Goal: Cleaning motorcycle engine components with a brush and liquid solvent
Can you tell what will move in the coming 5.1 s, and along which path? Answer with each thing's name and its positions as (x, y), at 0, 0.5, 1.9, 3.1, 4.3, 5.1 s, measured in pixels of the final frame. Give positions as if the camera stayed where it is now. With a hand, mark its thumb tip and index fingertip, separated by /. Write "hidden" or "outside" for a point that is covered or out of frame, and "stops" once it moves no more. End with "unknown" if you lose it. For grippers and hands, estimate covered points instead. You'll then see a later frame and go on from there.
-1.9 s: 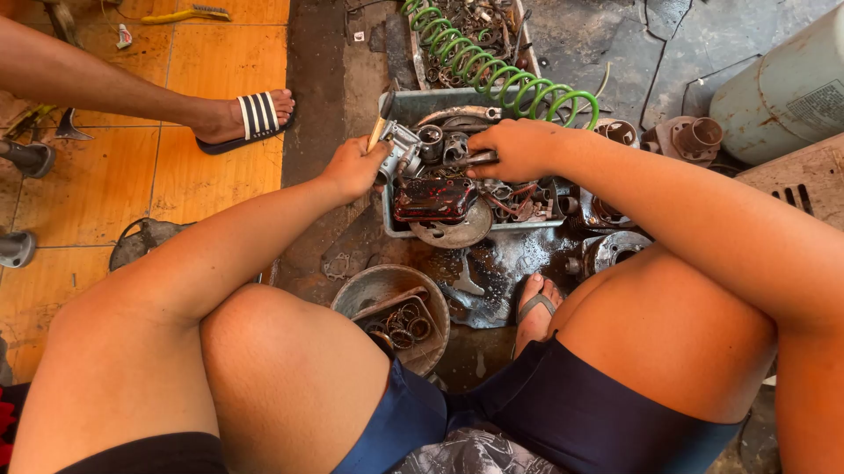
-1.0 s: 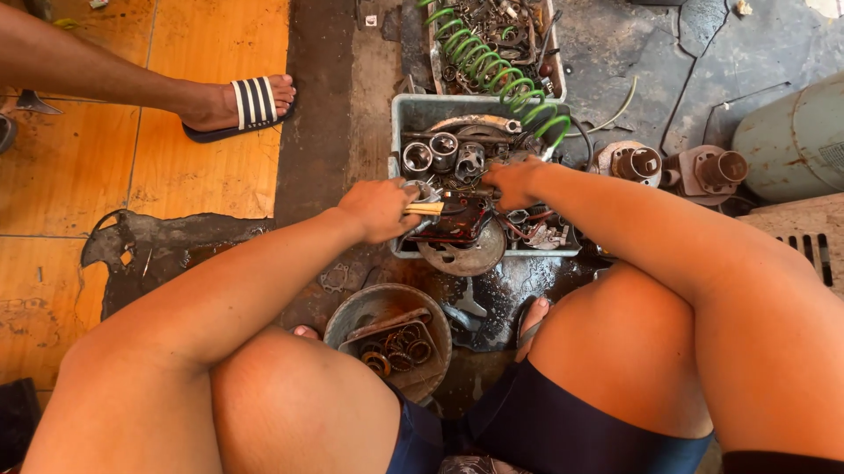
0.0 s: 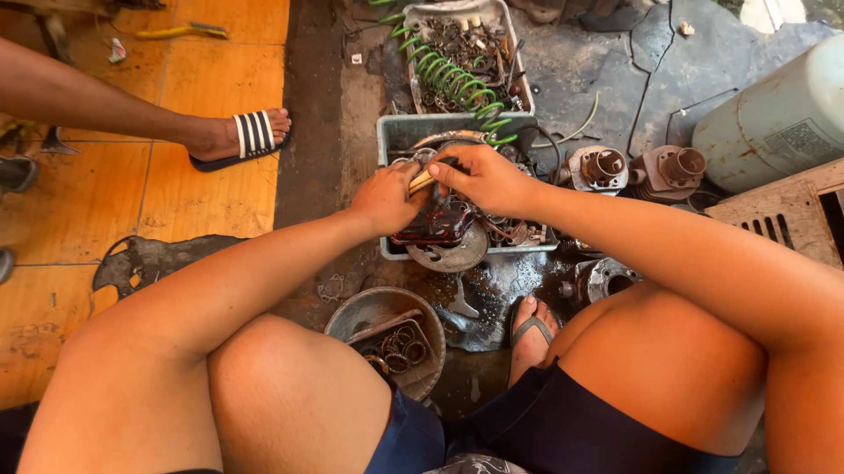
paintbrush with yellow and black handle: (425, 178) (448, 158) (471, 167) (479, 159) (462, 162) (473, 165)
silver metal carburetor body: (419, 171) (400, 196) (430, 205) (446, 219) (442, 198) (433, 197)
left hand: (425, 193)/(417, 185) (404, 209)/(391, 204) (423, 230)/(420, 207) (434, 226)/(438, 209) (437, 214)/(435, 194) (431, 198)/(425, 199)
right hand: (430, 165)/(426, 173) (491, 124)/(479, 130) (466, 152)/(467, 164) (473, 148)/(470, 158) (445, 165)/(452, 181) (471, 154)/(471, 167)

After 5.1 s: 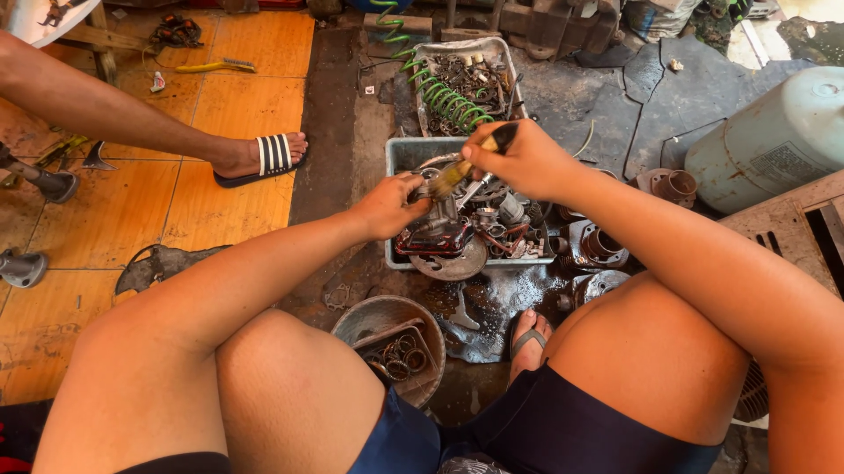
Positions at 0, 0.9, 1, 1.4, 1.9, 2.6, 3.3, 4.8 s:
paintbrush with yellow and black handle: (467, 163) (471, 166) (473, 164) (472, 168) (466, 175) (467, 172) (486, 156) (454, 160)
silver metal carburetor body: (434, 199) (430, 192) (433, 194) (431, 193) (417, 184) (421, 189) (428, 193) (436, 172)
left hand: (432, 199)/(427, 201) (428, 200)/(419, 199) (430, 200)/(421, 200) (429, 196)/(419, 201) (408, 183)/(401, 196) (412, 185)/(405, 196) (425, 192)/(417, 203) (472, 202)/(439, 164)
right hand: (464, 153)/(466, 165) (464, 153)/(464, 169) (466, 148)/(466, 161) (466, 156)/(461, 167) (466, 167)/(465, 176) (466, 166)/(462, 175) (474, 159)/(463, 168) (457, 169)/(461, 160)

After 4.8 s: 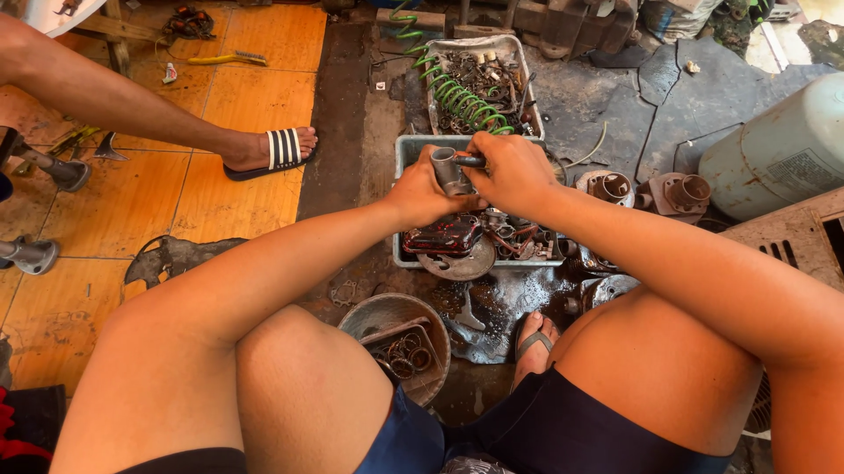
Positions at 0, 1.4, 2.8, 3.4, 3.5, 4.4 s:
paintbrush with yellow and black handle: (468, 161) (463, 173) (491, 156) (483, 185) stops
silver metal carburetor body: (450, 172) (437, 194) (439, 195) (440, 217) stops
left hand: (486, 204)/(452, 164) (453, 228)/(430, 185) (445, 230)/(437, 191) (443, 248)/(440, 216) (445, 250)/(441, 217) (440, 246)/(434, 212)
right hand: (470, 170)/(475, 161) (456, 166)/(463, 163) (496, 137)/(492, 151) (481, 187)/(476, 183) (478, 186)/(476, 183) (488, 186)/(493, 191)

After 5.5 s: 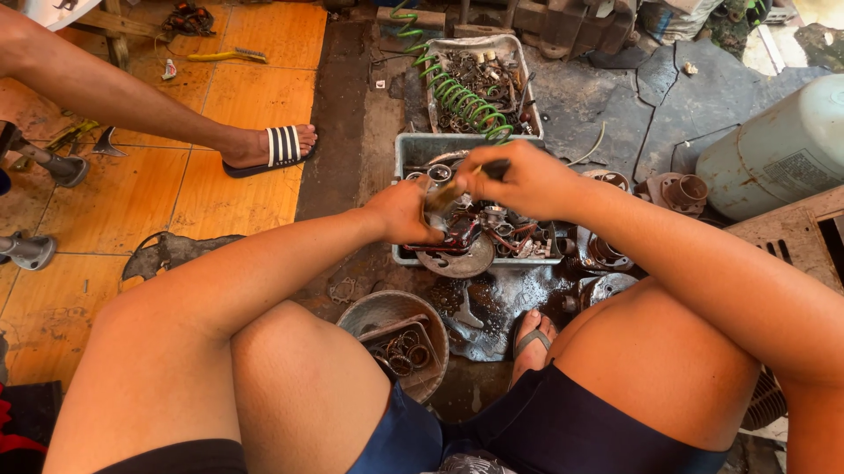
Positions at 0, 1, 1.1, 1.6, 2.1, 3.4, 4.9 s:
paintbrush with yellow and black handle: (459, 184) (490, 167) (485, 178) (485, 155) (482, 174) (482, 178) (494, 161)
silver metal carburetor body: (438, 211) (446, 210) (443, 212) (437, 190) (444, 205) (444, 207) (446, 212)
left hand: (441, 241)/(428, 197) (439, 246)/(437, 192) (439, 247)/(437, 192) (444, 226)/(430, 186) (446, 240)/(441, 185) stops
right hand: (458, 178)/(459, 186) (491, 153)/(488, 168) (481, 169)/(482, 183) (493, 143)/(490, 154) (480, 160)/(480, 175) (475, 164)/(480, 180) (491, 130)/(494, 158)

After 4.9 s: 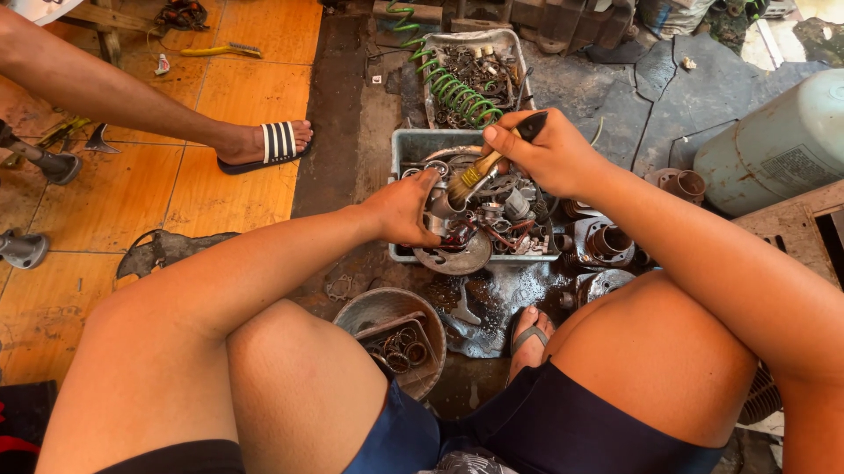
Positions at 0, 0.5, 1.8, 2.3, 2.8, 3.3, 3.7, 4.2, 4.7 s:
right hand: (489, 127)/(492, 155) (482, 137)/(491, 162) (482, 132)/(486, 156) (485, 121)/(488, 148) (477, 147)/(480, 169) (490, 133)/(498, 157) (504, 117)/(499, 139) (502, 118)/(499, 142) (496, 121)/(497, 148)

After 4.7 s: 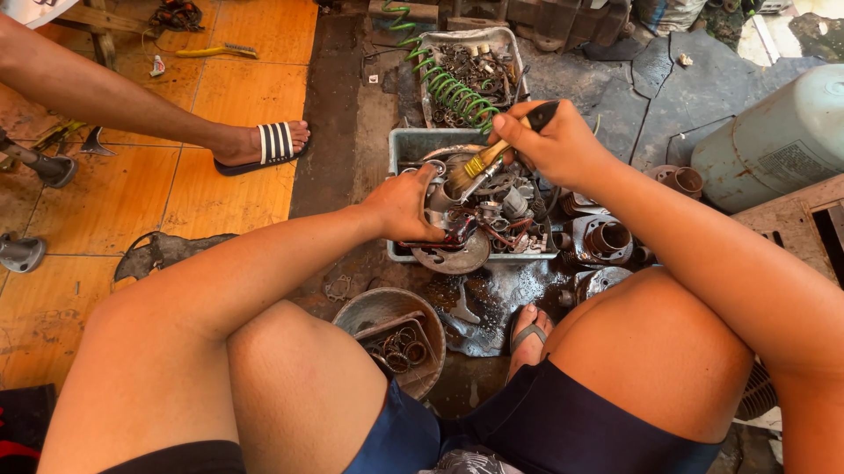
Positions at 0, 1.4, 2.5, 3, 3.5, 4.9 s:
paintbrush with yellow and black handle: (494, 150) (496, 156) (495, 162) (487, 170) (492, 161) (490, 164)
right hand: (493, 119)/(495, 147) (494, 133)/(502, 152) (494, 150)/(493, 154) (496, 160)/(489, 167) (495, 142)/(488, 157) (488, 144)/(486, 159)

